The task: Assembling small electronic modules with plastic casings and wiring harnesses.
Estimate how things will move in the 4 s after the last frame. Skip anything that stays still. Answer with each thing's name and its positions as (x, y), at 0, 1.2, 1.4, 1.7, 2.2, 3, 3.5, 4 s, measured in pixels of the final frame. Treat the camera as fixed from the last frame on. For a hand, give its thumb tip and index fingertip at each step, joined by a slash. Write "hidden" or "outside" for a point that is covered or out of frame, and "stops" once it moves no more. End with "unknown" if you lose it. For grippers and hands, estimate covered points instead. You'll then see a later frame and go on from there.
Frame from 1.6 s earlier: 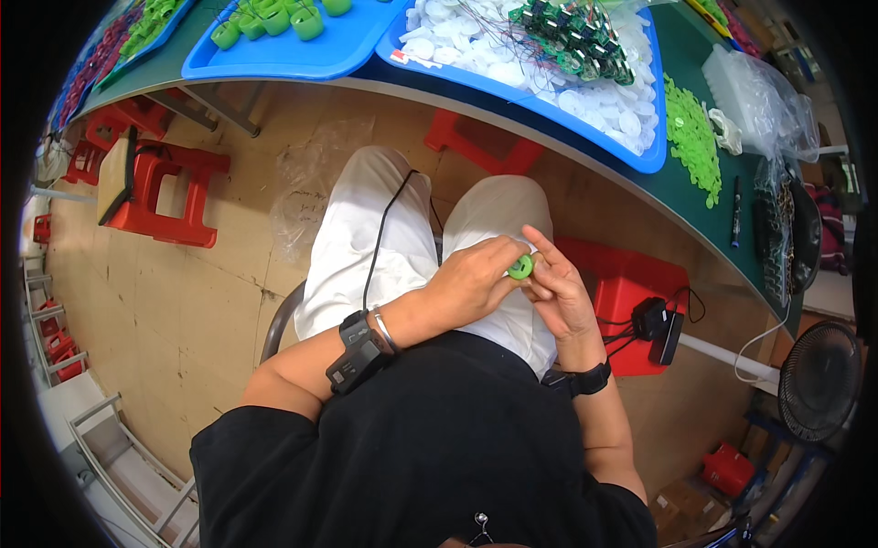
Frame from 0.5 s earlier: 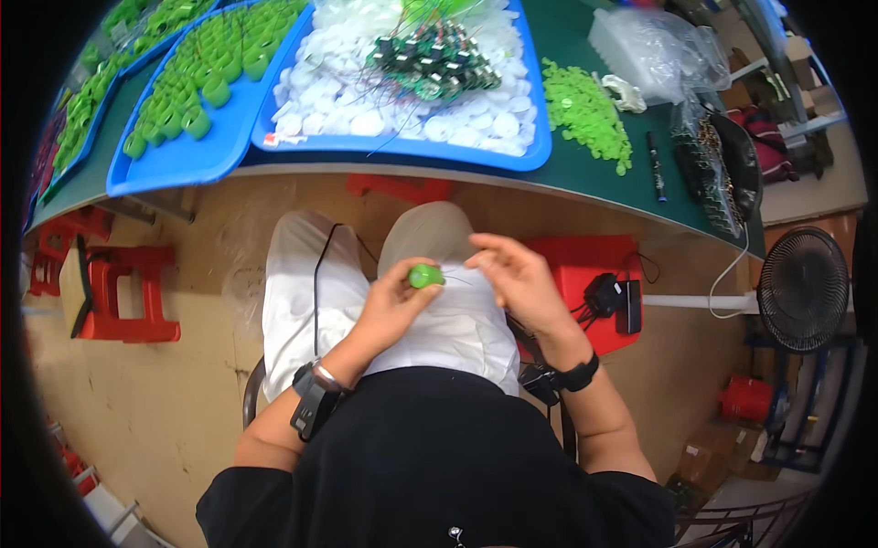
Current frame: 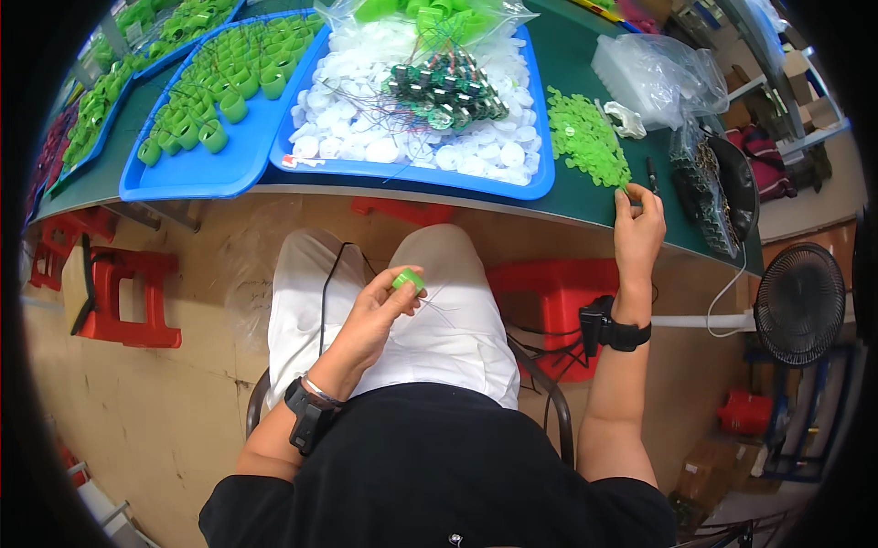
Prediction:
green cylindrical plastic casing: (407, 282) (434, 318) (436, 318) (442, 317) (439, 317) (445, 334) (446, 346) (439, 321)
small green plastic cap: (624, 188) hidden hidden (450, 309) (446, 310) hidden hidden hidden
left hand: (411, 284)/(419, 274) (450, 331)/(451, 298) (450, 332)/(450, 294) (452, 332)/(452, 295) (455, 335)/(454, 300) (457, 347)/(456, 328) (459, 357)/(453, 340) (443, 332)/(446, 304)
right hand: (622, 193)/(629, 189) (447, 316)/(443, 309) (450, 312)/(444, 304) (457, 308)/(454, 300) (453, 309)/(449, 304) (449, 328)/(451, 319) (448, 335)/(446, 327) (448, 317)/(449, 314)

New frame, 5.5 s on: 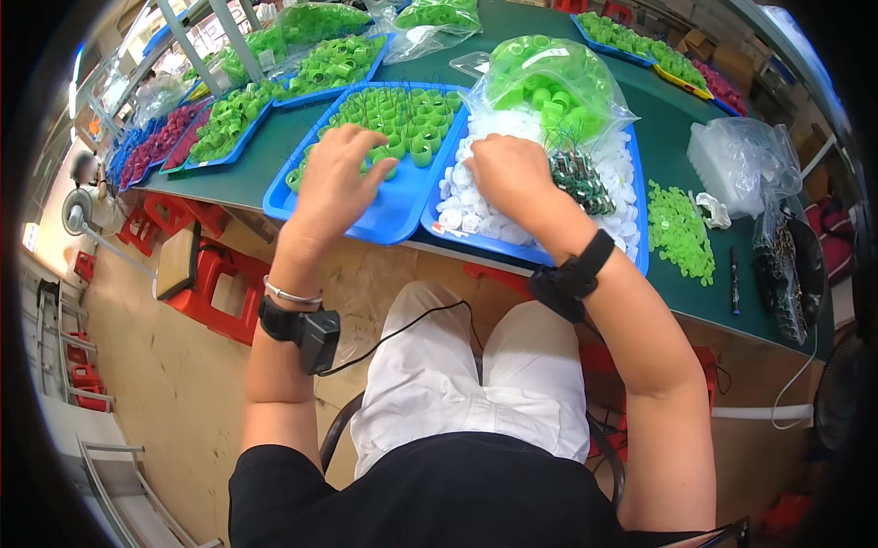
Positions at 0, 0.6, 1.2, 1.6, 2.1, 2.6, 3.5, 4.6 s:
small wired circuit module with white disc: hidden (586, 162) (619, 281) (589, 330) (605, 351) (599, 363) (548, 375) (535, 379)
left hand: (388, 162)/(381, 141) (537, 103)/(538, 94) (547, 111)/(549, 107) (552, 141)/(569, 116) (556, 131)/(554, 118) (526, 124)/(538, 115) (538, 388)/(537, 357) (541, 390)/(545, 359)
right hand: (482, 162)/(481, 158) (596, 166)/(589, 144) (636, 271)/(626, 264) (603, 319)/(588, 301) (618, 343)/(608, 329) (613, 350)/(600, 340) (555, 372)/(551, 362) (550, 373)/(540, 364)

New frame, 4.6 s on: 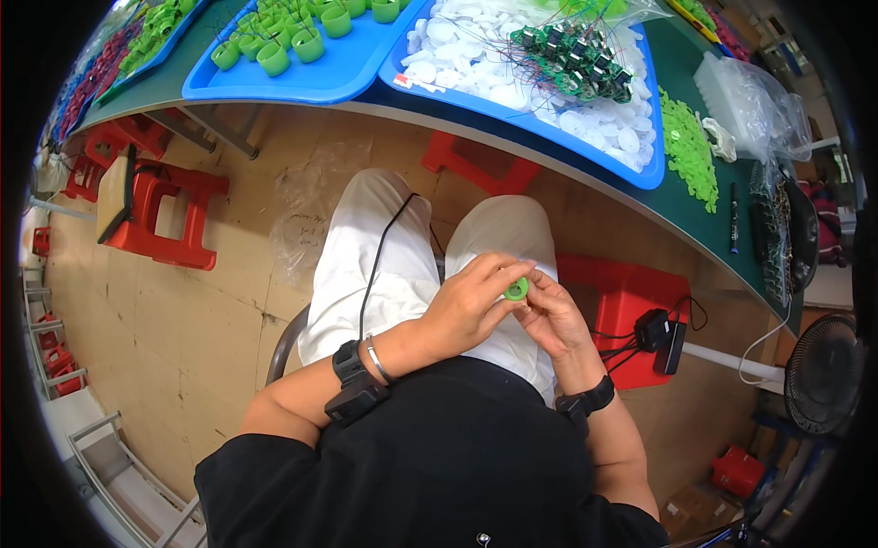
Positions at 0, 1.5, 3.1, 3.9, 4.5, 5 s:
green cylindrical plastic casing: (514, 288) (517, 296) (504, 283) (503, 253) (502, 276) (499, 284)
small green plastic cap: hidden hidden hidden hidden (585, 247) (508, 283)
small wired circuit module with white disc: (514, 290) (516, 296) (502, 284) (502, 254) (500, 279) hidden
left hand: (522, 304)/(531, 267) (511, 309)/(525, 278) (507, 297)/(518, 265) (506, 281)/(508, 244) (506, 297)/(510, 262) (510, 300)/(512, 269)
right hand: (531, 284)/(519, 272) (533, 283)/(517, 263) (526, 274)/(501, 254) (675, 164)/(675, 158) (599, 242)/(586, 240) (512, 284)/(508, 285)

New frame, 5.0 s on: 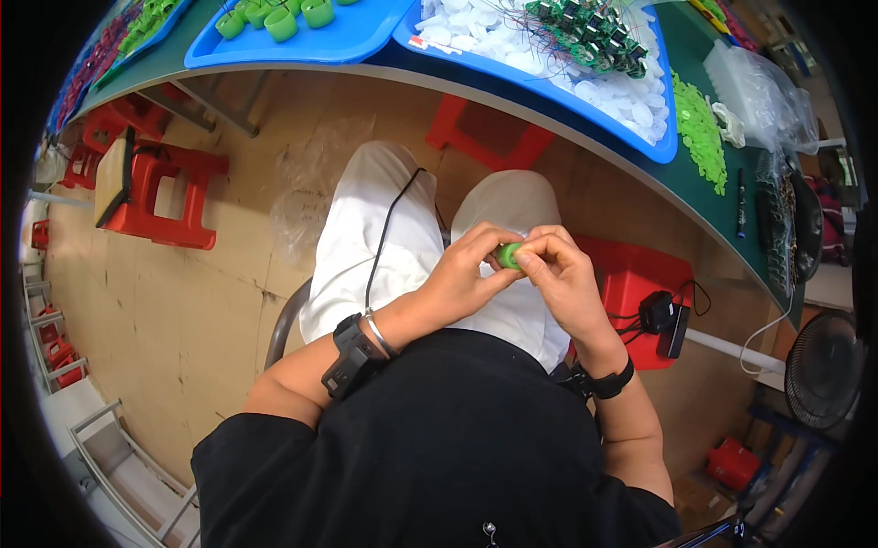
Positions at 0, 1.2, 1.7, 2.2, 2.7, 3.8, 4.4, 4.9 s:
green cylindrical plastic casing: (509, 256) (510, 270) (512, 271) (510, 270) (510, 274) (510, 305) (507, 292) (494, 278)
small green plastic cap: (519, 255) (517, 268) (518, 270) (516, 269) (517, 272) (518, 305) (511, 290) (495, 275)
left hand: (520, 273)/(522, 241) (519, 287)/(521, 258) (519, 290)/(524, 261) (518, 288)/(522, 259) (516, 292)/(524, 264) (514, 327)/(522, 300) (519, 312)/(521, 291) (515, 294)/(498, 283)
right hand: (522, 255)/(518, 257) (529, 272)/(526, 260) (533, 278)/(528, 266) (528, 279)/(527, 269) (529, 281)/(530, 274) (523, 302)/(528, 302) (531, 284)/(533, 284) (739, 181)/(743, 176)

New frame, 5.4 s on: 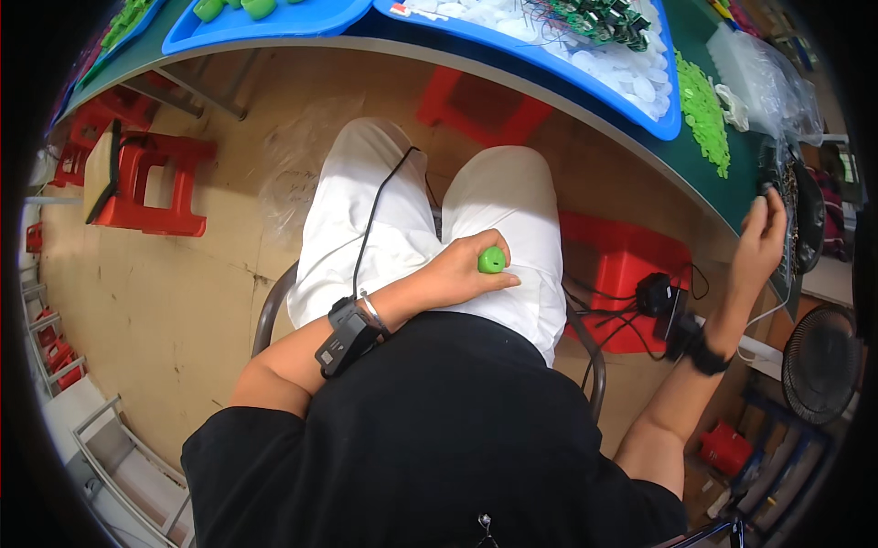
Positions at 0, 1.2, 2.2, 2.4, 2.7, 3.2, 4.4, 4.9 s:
green cylindrical plastic casing: (491, 260) (476, 297) (492, 260) (490, 245) (387, 4) hidden outside outside
black marker pen: (764, 185) (511, 292) (768, 187) (757, 179) (756, 178) (752, 177) stops
strip of green circuit boards with wires: hidden hidden hidden hidden hidden hidden (621, 31) (629, 61)
left hand: (513, 281)/(502, 266) (491, 304)/(481, 290) (502, 281)/(514, 253) (508, 269)/(517, 232) (402, 19)/outside outside outside outside
right hand: (750, 200)/(753, 189) (519, 301)/(521, 284) (778, 193)/(788, 183) (755, 189)/(762, 179) (743, 184)/(748, 175) (749, 179)/(755, 172) (684, 50)/(676, 41) (684, 107)/(681, 91)

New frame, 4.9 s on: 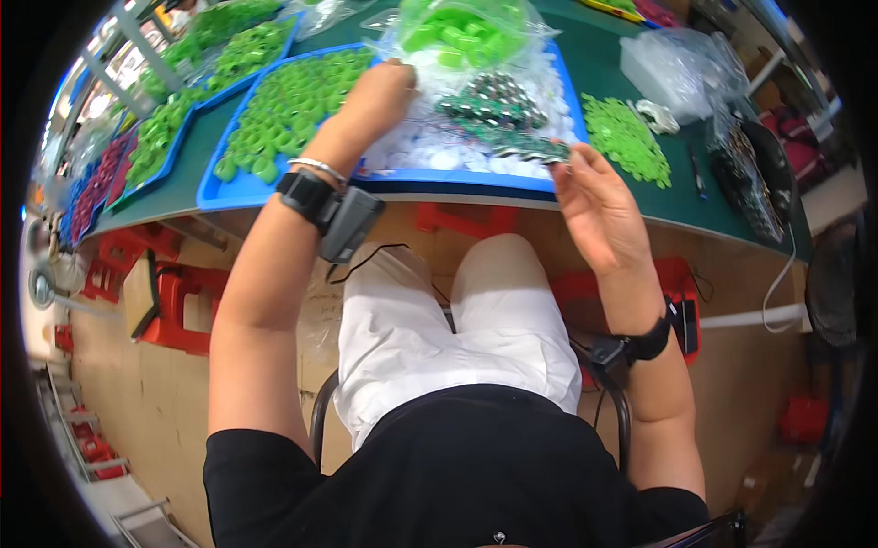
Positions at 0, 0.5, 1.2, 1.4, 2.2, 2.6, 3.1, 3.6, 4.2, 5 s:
strip of green circuit boards with wires: (530, 147) (579, 144) (495, 281) (493, 280) (531, 310) (514, 309) (517, 306) (509, 305) (498, 307) (513, 309)
small white plastic disc: hidden (421, 68) hidden hidden (493, 303) (502, 305) (503, 307) (498, 304) (489, 303) (502, 311)
left hand: (413, 91)/(412, 84) (420, 68)/(418, 62) (486, 294)/(488, 280) (479, 286)/(482, 284) (490, 308)/(493, 292) (495, 308)/(501, 298) (493, 304)/(501, 299) (491, 303)/(498, 299) (481, 304)/(493, 298) (494, 308)/(506, 303)
right hand: (582, 160)/(578, 146) (603, 153)/(589, 149) (529, 295)/(533, 270) (524, 303)/(536, 271) (536, 302)/(521, 290) (520, 313)/(512, 296) (524, 308)/(517, 295) (519, 307)/(512, 295) (510, 307)/(502, 297) (519, 311)/(510, 300)

